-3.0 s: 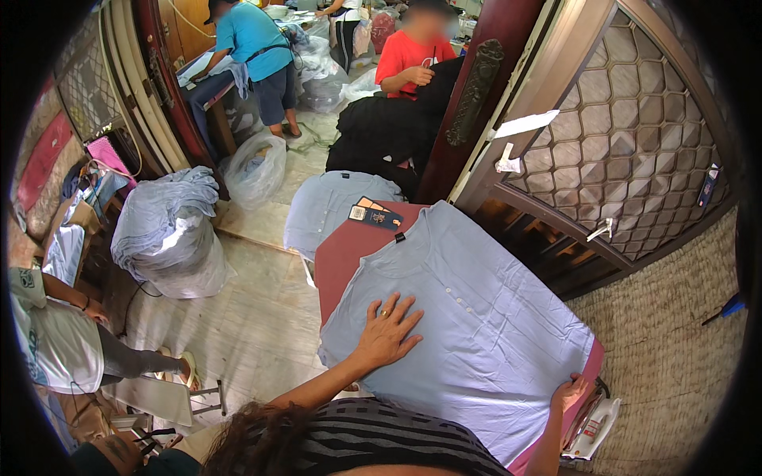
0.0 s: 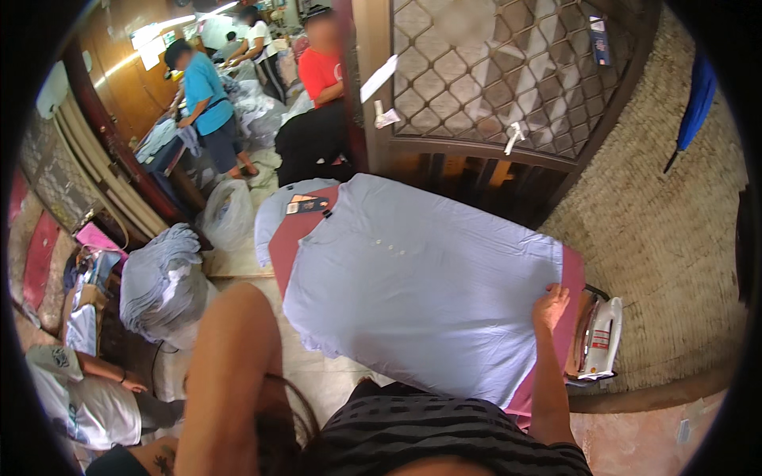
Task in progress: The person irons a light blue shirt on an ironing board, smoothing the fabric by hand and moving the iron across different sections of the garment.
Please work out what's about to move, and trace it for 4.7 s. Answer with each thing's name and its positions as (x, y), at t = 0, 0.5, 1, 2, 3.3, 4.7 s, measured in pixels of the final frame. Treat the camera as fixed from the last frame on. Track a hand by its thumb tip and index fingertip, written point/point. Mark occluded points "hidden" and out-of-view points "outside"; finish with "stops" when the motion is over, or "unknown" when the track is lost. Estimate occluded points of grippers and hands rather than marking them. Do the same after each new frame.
light blue buttoned shirt: (423, 286) (438, 295) (436, 291) (424, 297) (426, 287) (426, 287)
right hand: (549, 297)/(550, 289) (557, 296)/(557, 290) (557, 303)/(557, 294) (555, 308)/(556, 297) (543, 325)/(552, 288) (553, 318)/(553, 296)

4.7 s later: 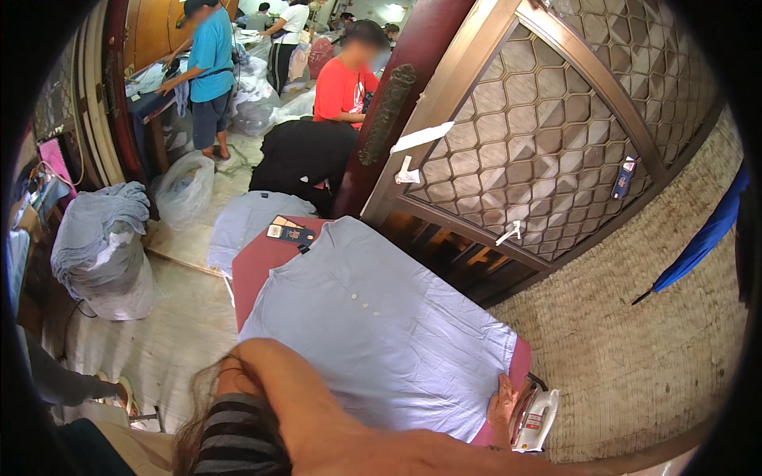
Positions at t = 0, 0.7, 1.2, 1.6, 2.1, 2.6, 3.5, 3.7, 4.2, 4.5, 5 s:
white clothes iron: (535, 420) (535, 420) (535, 420) (535, 420) (535, 420) (535, 420) (512, 423) (510, 403) (505, 407) (506, 387) (491, 394)
left hand: outside outside outside/(606, 452) outside (502, 380)/(503, 384) (480, 394)/(493, 381) (481, 393)/(497, 372) (463, 375)/(472, 352) (445, 355)/(453, 333) stops

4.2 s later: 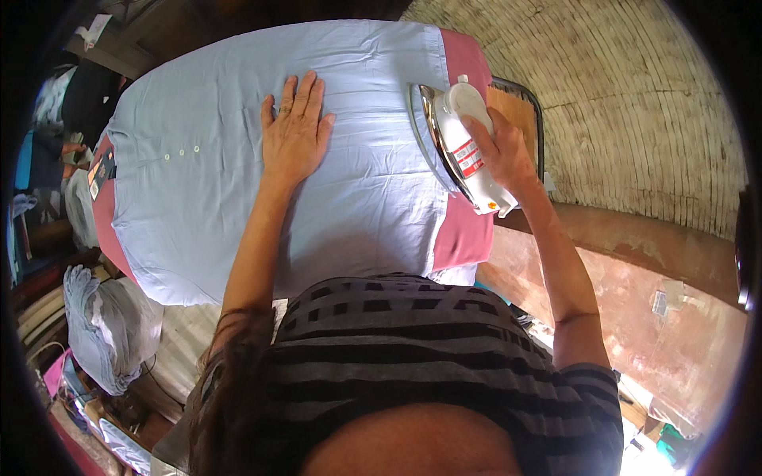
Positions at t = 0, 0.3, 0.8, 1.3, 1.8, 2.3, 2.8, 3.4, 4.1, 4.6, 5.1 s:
white clothes iron: (464, 149) (450, 116) (430, 135) (425, 155) (412, 133) (374, 107) (377, 89) (421, 86) (382, 120) (402, 130) (364, 121)
left hand: (328, 115)/(318, 81) (327, 112)/(320, 79) (330, 110)/(323, 78) (336, 111)/(327, 80) (282, 102)/(272, 75) (259, 106)/(256, 78) (252, 109)/(249, 81) (249, 112)/(248, 83) (255, 106)/(252, 78) (257, 107)/(255, 78) (214, 142)/(200, 124)
right hand: (463, 116)/(472, 112) (443, 76)/(452, 85) (427, 99)/(435, 111) (419, 118)/(430, 134) (399, 97)/(413, 109) (347, 92)/(362, 75) (357, 87)/(370, 70) (414, 82)/(414, 68) (364, 120)/(379, 104) (387, 126)/(400, 113) (338, 103)/(353, 90)

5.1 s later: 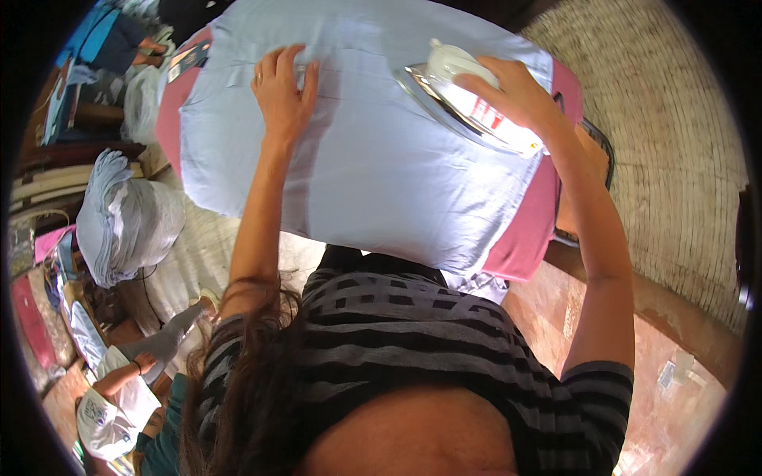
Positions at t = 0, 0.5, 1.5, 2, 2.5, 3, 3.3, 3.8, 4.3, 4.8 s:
white clothes iron: (473, 105) (516, 113) (451, 114) (455, 122) (458, 106) (441, 113) (425, 86) (449, 78) (426, 96) (519, 183)
left hand: (323, 70)/(315, 48) (336, 92)/(339, 89) (327, 91)/(331, 91) (336, 95)/(334, 91) (331, 77)/(332, 58) (329, 76)/(331, 57) (328, 76)/(331, 55) (329, 77)/(334, 55) (322, 76)/(327, 55) (346, 88)/(347, 54)
right hand: (457, 79)/(469, 77) (516, 102)/(523, 93) (441, 107)/(457, 101) (448, 113)/(462, 110) (451, 92)/(461, 91) (433, 93)/(443, 94) (415, 69)/(430, 72) (436, 54)/(448, 60) (408, 71)/(426, 76) (545, 157)/(536, 171)

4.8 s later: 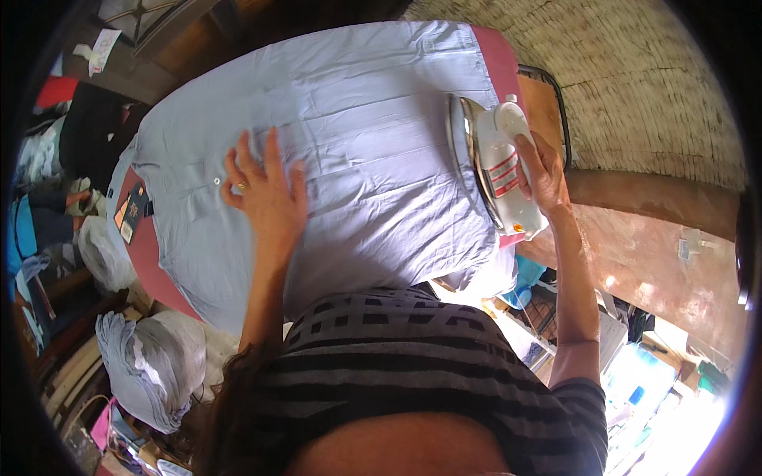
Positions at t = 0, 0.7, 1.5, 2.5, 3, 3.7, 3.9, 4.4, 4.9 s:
light blue buttoned shirt: (321, 173) (321, 173) (321, 173) (321, 173) (321, 173) (321, 173) (321, 173) (321, 173) (313, 148)
white clothes iron: (500, 169) (497, 160) (520, 126) (430, 133) (420, 145) (577, 145) (567, 136) (573, 139) (573, 139)
left hand: (303, 163)/(284, 130) (367, 156)/(355, 112) (364, 152)/(354, 110) (231, 239)/(204, 230) (195, 250)/(173, 239) (187, 253)/(166, 241) (194, 240)/(175, 227) (470, 85)/(482, 82) (489, 83)/(491, 82)
right hand: (513, 137)/(508, 148) (520, 136)/(509, 150) (525, 94)/(525, 91) (430, 101)/(437, 95) (409, 106)/(410, 96) (571, 106)/(569, 119) (569, 104)/(563, 114) (506, 176)/(518, 167) (488, 196)/(497, 193)

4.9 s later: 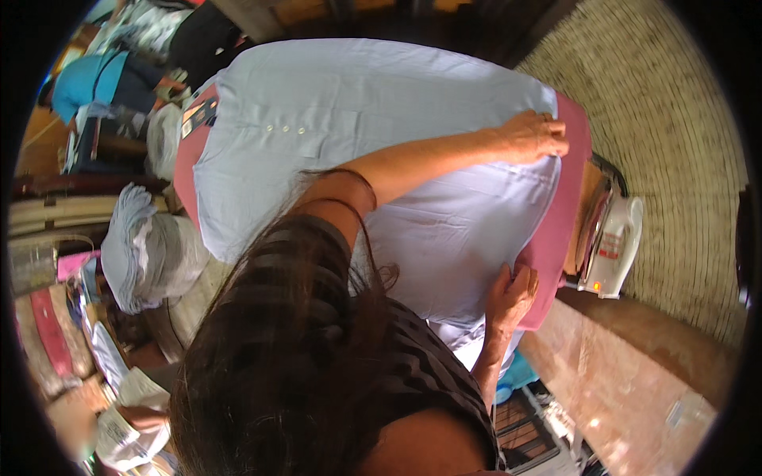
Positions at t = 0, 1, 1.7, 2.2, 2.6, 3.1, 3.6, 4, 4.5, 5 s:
light blue buttoned shirt: (375, 149) (402, 171) (411, 182) (363, 173) (343, 154) (320, 148) (320, 142) (314, 141) (377, 177) (401, 178)
left hand: (556, 156)/(558, 155) (582, 194)/(589, 195) (291, 76)/(291, 67) (237, 182)/(225, 179) (253, 166)/(246, 167) (261, 195)/(245, 197) (247, 206)/(239, 208) (278, 214)/(255, 200) (279, 203)/(264, 190) (313, 204)/(300, 169)
right hand: (505, 267)/(515, 269) (538, 307)/(540, 308) (459, 126)/(453, 108) (247, 97)/(236, 90) (238, 126)/(233, 122) (241, 162)/(232, 159) (238, 156)/(228, 153) (241, 153)/(237, 148) (251, 164)/(238, 162) (493, 252)/(492, 237)

